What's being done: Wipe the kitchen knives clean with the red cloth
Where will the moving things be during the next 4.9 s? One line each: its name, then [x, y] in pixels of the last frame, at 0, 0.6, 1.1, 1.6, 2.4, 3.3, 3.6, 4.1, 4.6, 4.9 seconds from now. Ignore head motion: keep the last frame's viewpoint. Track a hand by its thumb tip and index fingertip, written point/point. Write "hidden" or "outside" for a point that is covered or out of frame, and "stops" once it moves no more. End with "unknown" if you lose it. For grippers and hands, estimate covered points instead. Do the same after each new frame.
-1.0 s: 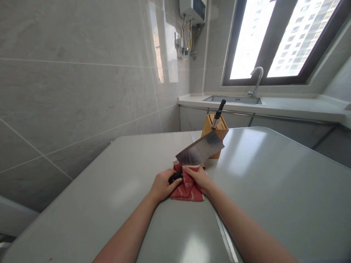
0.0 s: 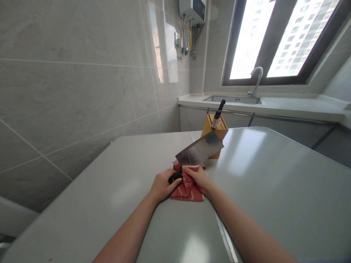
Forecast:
cleaver with black handle: [196, 152] [197, 152] [196, 152] [196, 152] [196, 152] [195, 151] [193, 150] [190, 147] [188, 147] [186, 145]
left hand: [181, 179]/[179, 178] [181, 179]/[179, 178] [181, 179]/[178, 177] [181, 179]/[179, 178] [181, 179]/[178, 178] [181, 178]/[178, 177] [180, 177]/[177, 176] [179, 175]/[176, 176] [178, 174]/[175, 176] [177, 173]/[175, 175]

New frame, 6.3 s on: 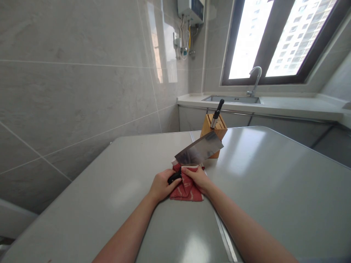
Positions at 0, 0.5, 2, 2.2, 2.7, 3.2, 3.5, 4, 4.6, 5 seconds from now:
cleaver with black handle: [196, 152] [195, 152] [186, 146] [186, 146] [191, 148] [196, 152] stops
left hand: [181, 179]/[178, 178] [180, 179]/[178, 178] [176, 173]/[174, 175] [176, 173]/[175, 175] [178, 176]/[177, 176] [181, 180]/[179, 177] stops

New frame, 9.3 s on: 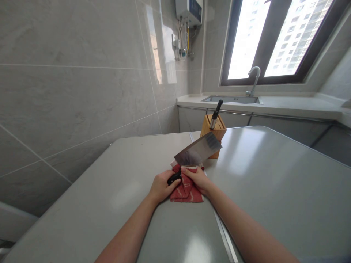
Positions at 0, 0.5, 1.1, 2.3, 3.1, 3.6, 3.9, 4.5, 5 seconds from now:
cleaver with black handle: [195, 152] [195, 152] [194, 152] [193, 151] [187, 147] [192, 149] [194, 151] stops

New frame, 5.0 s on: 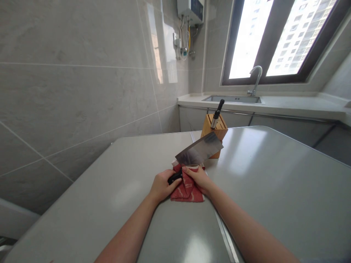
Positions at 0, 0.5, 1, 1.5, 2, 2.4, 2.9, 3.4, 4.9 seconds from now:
cleaver with black handle: [196, 152] [195, 152] [193, 150] [189, 148] [187, 146] [193, 150] [196, 152] stops

